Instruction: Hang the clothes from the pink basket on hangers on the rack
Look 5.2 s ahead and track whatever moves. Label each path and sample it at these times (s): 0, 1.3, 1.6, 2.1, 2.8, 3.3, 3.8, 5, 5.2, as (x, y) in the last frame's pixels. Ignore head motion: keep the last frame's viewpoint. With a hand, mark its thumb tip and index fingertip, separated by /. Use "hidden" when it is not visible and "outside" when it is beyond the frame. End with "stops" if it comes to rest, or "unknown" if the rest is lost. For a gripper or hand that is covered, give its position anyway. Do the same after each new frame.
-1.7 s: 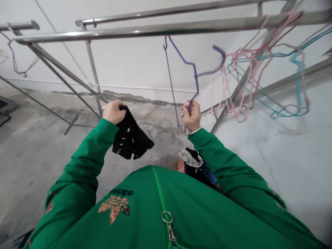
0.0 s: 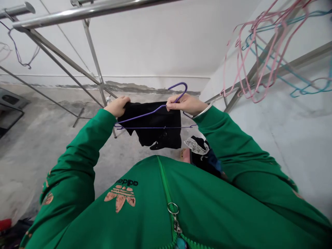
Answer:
black buttoned top: (153, 125) (152, 122) (142, 126) (143, 131) (136, 116) (144, 118) (153, 121) (159, 121) (158, 126)
purple hanger: (158, 116) (170, 98) (165, 95) (163, 112) (132, 103) (140, 101) (143, 101) (145, 92) (152, 101)
left hand: (124, 108)/(130, 104) (149, 97)/(149, 98) (143, 94)/(143, 96) (142, 108)/(142, 108) (115, 98)/(115, 92) (122, 103)/(124, 92) (120, 115)/(122, 108) (115, 107)/(113, 109) (120, 108)/(117, 110)
right hand: (166, 107)/(169, 111) (169, 93)/(170, 89) (160, 125)/(158, 124) (156, 118)/(153, 115) (168, 123)/(166, 118) (168, 106)/(163, 106) (174, 100)/(171, 100) (194, 98)/(191, 100) (189, 114)/(183, 114)

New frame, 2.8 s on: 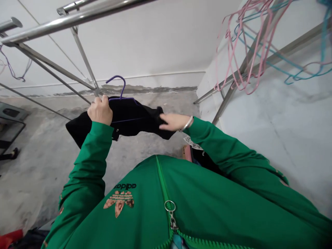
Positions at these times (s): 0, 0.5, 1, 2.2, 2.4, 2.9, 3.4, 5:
black buttoned top: (130, 120) (138, 121) (147, 123) (153, 122) (152, 127) (151, 120) (100, 107) (112, 100)
purple hanger: (123, 107) (130, 105) (134, 104) (133, 96) (140, 104) (110, 86) (48, 55) hidden
left hand: (107, 104)/(107, 97) (114, 108)/(115, 96) (114, 120)/(115, 113) (108, 113)/(106, 115) (112, 114)/(110, 115) (108, 125)/(105, 117) (115, 141)/(117, 140) (161, 170)/(161, 171)
right hand: (163, 123)/(160, 119) (160, 106)/(156, 106) (165, 100)/(163, 100) (183, 97)/(182, 98) (179, 113)/(175, 113) (148, 103)/(145, 104) (78, 80)/(79, 82) unknown

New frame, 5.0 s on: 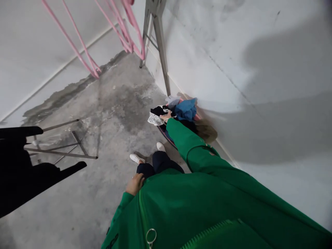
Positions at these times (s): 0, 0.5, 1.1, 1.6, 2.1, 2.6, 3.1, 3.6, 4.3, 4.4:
black top with white lace collar: (158, 116) (157, 114) (167, 133) (104, 156) outside outside outside outside (29, 206) (25, 204)
left hand: (143, 178)/(145, 177) (147, 164)/(149, 161) (153, 137)/(149, 130) (72, 121)/(60, 110) unknown

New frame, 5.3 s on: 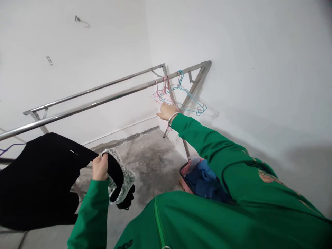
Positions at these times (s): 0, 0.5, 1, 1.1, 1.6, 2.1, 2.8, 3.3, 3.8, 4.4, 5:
black top with white lace collar: (119, 180) (125, 176) (136, 177) (134, 177) (127, 182) (110, 199) (129, 186) (119, 184) (121, 190) (121, 192) (118, 190)
pink hanger: (160, 99) (161, 126) (134, 152) (135, 146) (132, 145) (145, 173) (130, 165) (117, 152) (104, 167) (98, 176) (98, 180)
left hand: (108, 151)/(109, 155) (103, 156)/(104, 156) (121, 158)/(124, 157) (110, 166)/(112, 162) (113, 178)/(112, 177) (98, 173)/(99, 173) (112, 169)/(111, 170) (95, 165)/(94, 168) (79, 190)/(81, 190) (78, 187)/(84, 185) (86, 183)/(87, 191)
right hand: (159, 113)/(164, 107) (160, 136)/(157, 134) (133, 160)/(132, 154) (135, 154)/(134, 150) (130, 152)/(129, 148) (144, 169)/(141, 169) (122, 165)/(122, 164) (132, 184)/(128, 183) (138, 160)/(137, 150) (139, 162)/(132, 145) (141, 157)/(134, 148)

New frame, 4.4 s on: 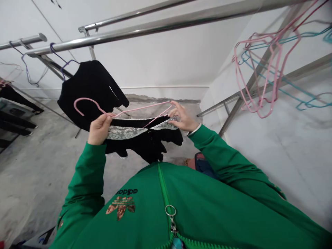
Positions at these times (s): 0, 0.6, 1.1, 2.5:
black top with white lace collar: (143, 138) (141, 135) (138, 138) (148, 142)
pink hanger: (127, 116) (127, 119) (130, 122) (141, 121)
left hand: (112, 117)/(116, 118) (118, 117)/(117, 124) (124, 118)/(123, 123) (118, 115)/(118, 114)
right hand: (167, 122)/(169, 102) (173, 120)/(169, 107) (156, 120)/(153, 120) (165, 131)/(163, 135)

